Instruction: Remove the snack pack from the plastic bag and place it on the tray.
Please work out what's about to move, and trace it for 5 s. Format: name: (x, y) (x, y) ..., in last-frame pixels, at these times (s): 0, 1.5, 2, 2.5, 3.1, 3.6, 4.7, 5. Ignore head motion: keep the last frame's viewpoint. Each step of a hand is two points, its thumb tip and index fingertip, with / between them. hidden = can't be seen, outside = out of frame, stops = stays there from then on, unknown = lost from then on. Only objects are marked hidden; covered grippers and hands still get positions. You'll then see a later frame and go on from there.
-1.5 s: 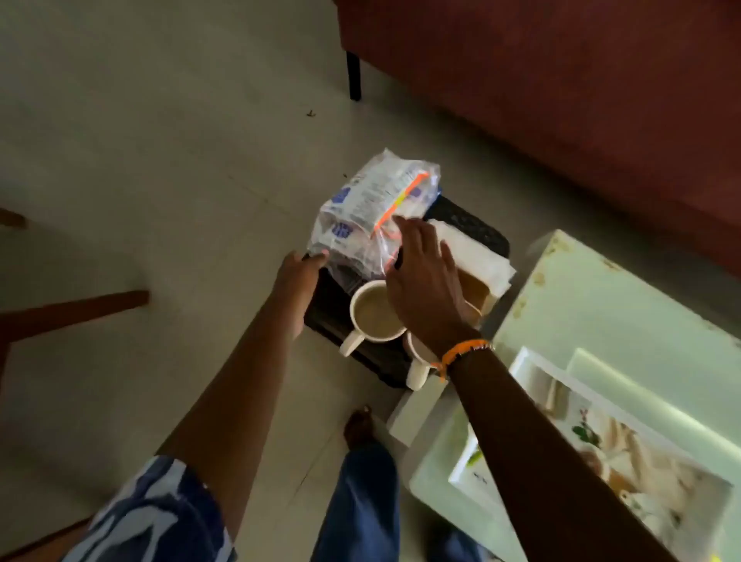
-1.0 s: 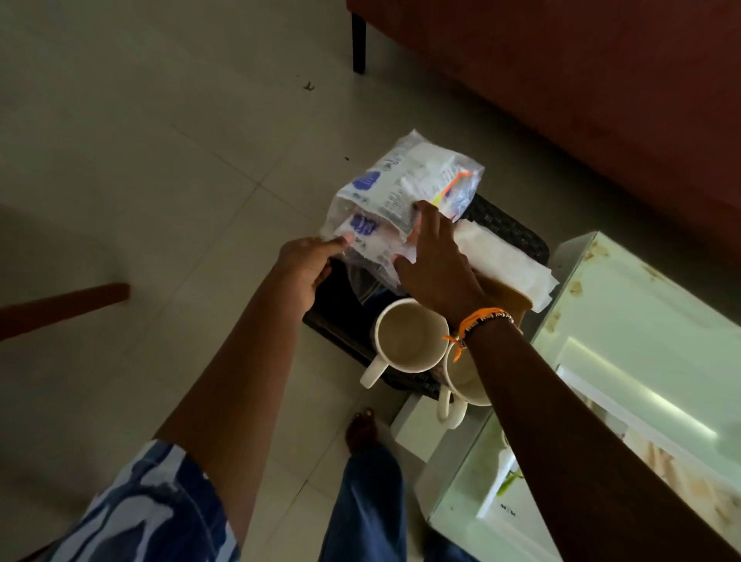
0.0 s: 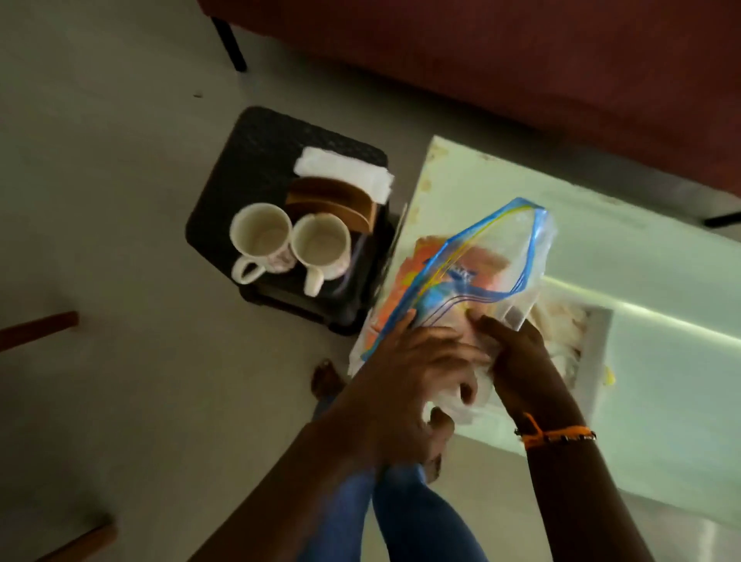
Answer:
clear zip bag with blue seal: (457, 295) (513, 497) (500, 497) (512, 481) (531, 436) (525, 430) (518, 471) (521, 446)
orange Kurkure snack pack: hidden hidden hidden (498, 411) (663, 429) (601, 420) stops
orange Kurkure snack pack: hidden hidden hidden hidden hidden hidden (444, 398) (520, 407)
left hand: (445, 412)/(470, 400) (442, 455)/(448, 479) (462, 457)/(462, 493) (522, 458)/(507, 487) (553, 440)/(555, 462) (548, 446)/(540, 459) (485, 459)/(485, 485) (532, 436)/(527, 455)
right hand: (468, 319)/(468, 295) (458, 443)/(442, 417) unknown

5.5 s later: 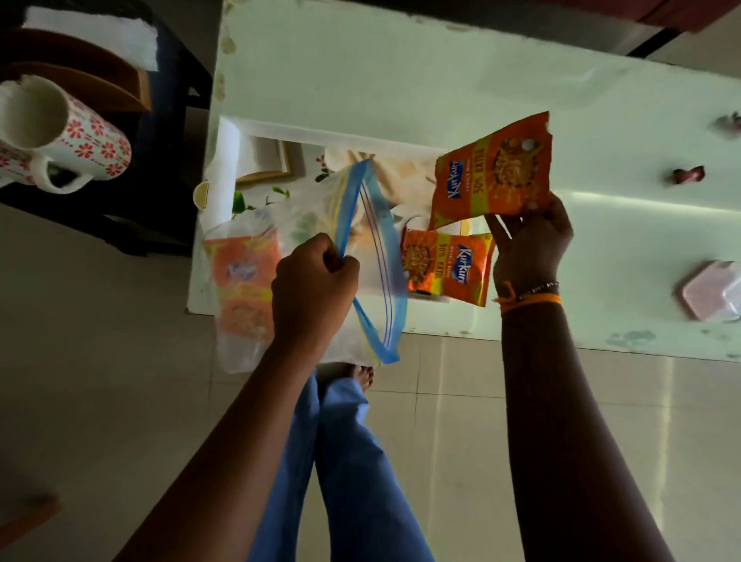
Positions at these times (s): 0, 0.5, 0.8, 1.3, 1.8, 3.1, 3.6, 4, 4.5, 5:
clear zip bag with blue seal: (303, 261) (307, 261) (288, 278) (252, 304) (260, 273) (286, 269) (210, 326) (140, 306) (200, 279) (218, 279)
orange Kurkure snack pack: (492, 172) (461, 193) stops
orange Kurkure snack pack: hidden hidden hidden (261, 267) (324, 264) (374, 155) stops
orange Kurkure snack pack: hidden hidden hidden hidden hidden (232, 244) (297, 254) (341, 261) (389, 268) (366, 264)
left hand: (343, 254)/(336, 268) (342, 261)/(335, 279) (305, 283)/(299, 302) (215, 310)/(212, 328) (286, 260)/(275, 279) (284, 272)/(269, 285) (196, 334)/(164, 369) (158, 337)/(133, 337) (208, 294)/(200, 274) (260, 288)/(237, 261)
right hand: (517, 215)/(520, 189) (500, 211)/(516, 193) (340, 270)/(321, 262) (244, 271)/(255, 232) (322, 250)/(319, 237) (368, 185)/(354, 179) unknown

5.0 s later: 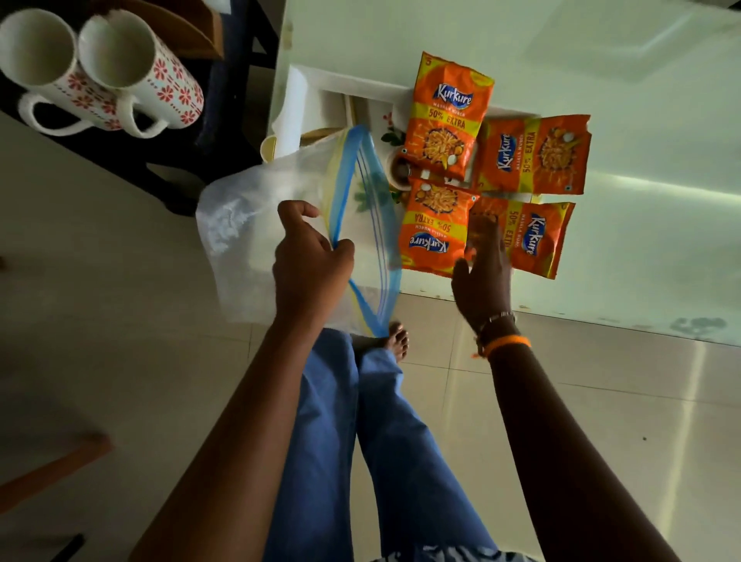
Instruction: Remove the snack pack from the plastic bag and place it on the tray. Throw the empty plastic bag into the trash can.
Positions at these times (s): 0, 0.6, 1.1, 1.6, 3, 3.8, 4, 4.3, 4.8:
clear zip bag with blue seal: (299, 229) (362, 234) (394, 259) (462, 266) outside outside outside stops
left hand: (339, 241)/(318, 212) (319, 194)/(276, 174) (344, 222)/(353, 228) (407, 282)/(422, 168) outside outside outside outside outside
right hand: (463, 261)/(471, 222) (414, 256)/(410, 255) (478, 261)/(471, 253) (521, 293)/(569, 246) outside outside outside outside outside

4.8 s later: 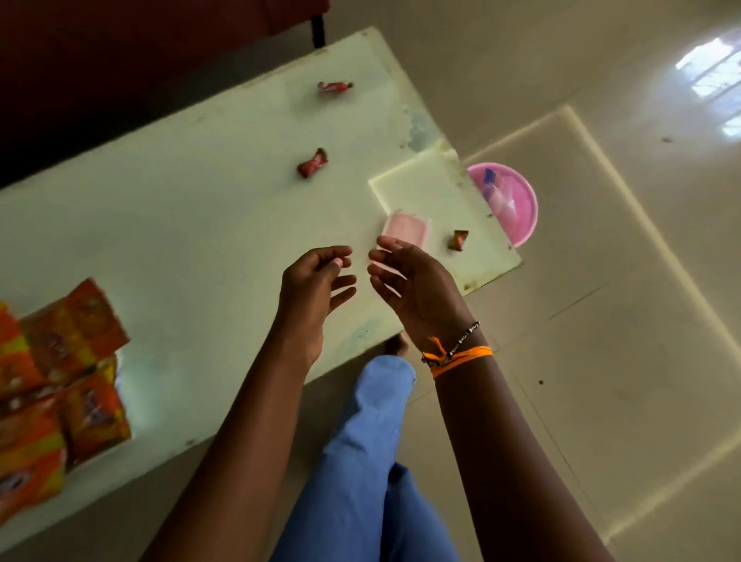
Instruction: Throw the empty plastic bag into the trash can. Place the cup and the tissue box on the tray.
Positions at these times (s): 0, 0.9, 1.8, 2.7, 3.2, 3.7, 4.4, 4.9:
left hand: (337, 260)/(352, 248) outside outside outside outside outside outside outside
right hand: (392, 249)/(373, 240) outside outside outside outside outside outside outside

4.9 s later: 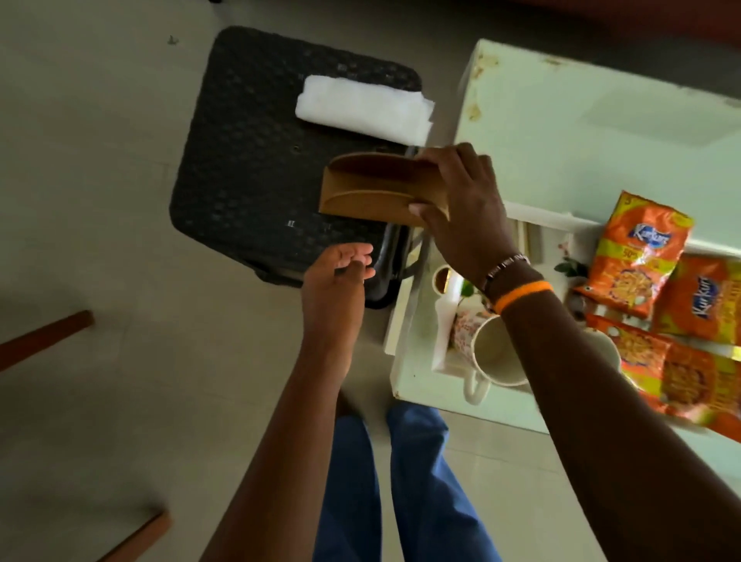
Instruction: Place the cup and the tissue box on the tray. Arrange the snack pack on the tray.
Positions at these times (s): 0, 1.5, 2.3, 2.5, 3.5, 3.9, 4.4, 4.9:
orange Kurkure snack pack: (704, 299) (704, 299) (704, 299) (704, 299) (704, 299) (704, 299) (735, 299) outside
orange Kurkure snack pack: (640, 253) (640, 253) (640, 253) (640, 253) (640, 253) (642, 254) (648, 244) (659, 246)
brown wooden napkin holder: (384, 189) (522, 289) stops
white folded paper napkins: (365, 110) (365, 110) (480, 189) (538, 242) (560, 299) (554, 296) stops
left hand: (356, 259)/(373, 243) (361, 175)/(374, 164) (425, 190)/(409, 161) (477, 252)/(484, 223) (499, 279)/(516, 257) (634, 262)/(642, 247) (637, 291)/(637, 254) (661, 354)/(683, 309)
right hand: (416, 205)/(420, 157) (427, 150)/(436, 137) (516, 209)/(530, 176) (585, 256)/(593, 231) (634, 329)/(628, 297) (660, 322)/(653, 300) (707, 318)/(713, 284) (699, 327)/(715, 291)

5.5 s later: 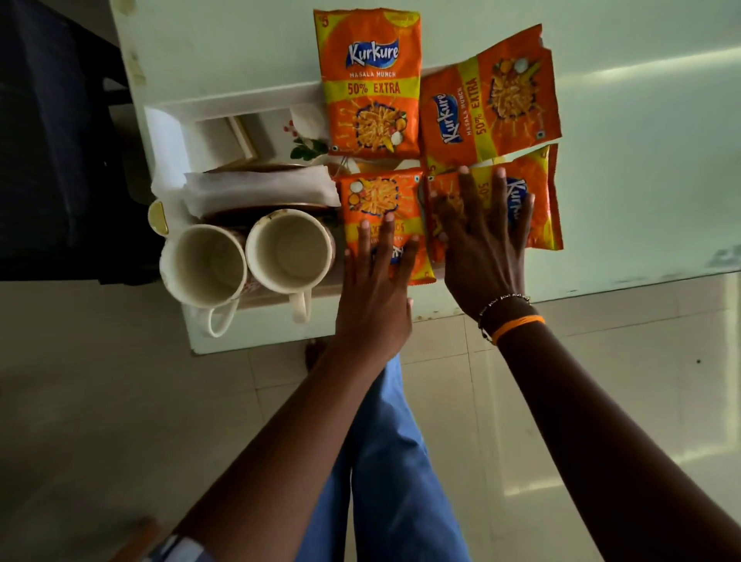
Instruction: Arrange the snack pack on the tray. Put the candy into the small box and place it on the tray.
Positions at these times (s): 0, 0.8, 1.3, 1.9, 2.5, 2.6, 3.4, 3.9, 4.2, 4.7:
orange Kurkure snack pack: (496, 206) outside stops
orange Kurkure snack pack: (384, 226) (638, 64) stops
white printed serving tray: (324, 185) (321, 192) (327, 194) (502, 74) (586, 13) (582, 17) (579, 25) stops
left hand: (413, 294)/(416, 229) (191, 318)/(199, 304) (210, 315)/(202, 285) (365, 205)/(347, 178) (451, 142)/(429, 117) (450, 147)/(430, 121) (727, 230)/outside outside outside outside
right hand: (440, 232)/(438, 188) (474, 270)/(498, 251) (483, 273)/(485, 255) (652, 189)/(662, 151) (728, 123)/(735, 89) (728, 122)/(732, 90) outside outside outside outside

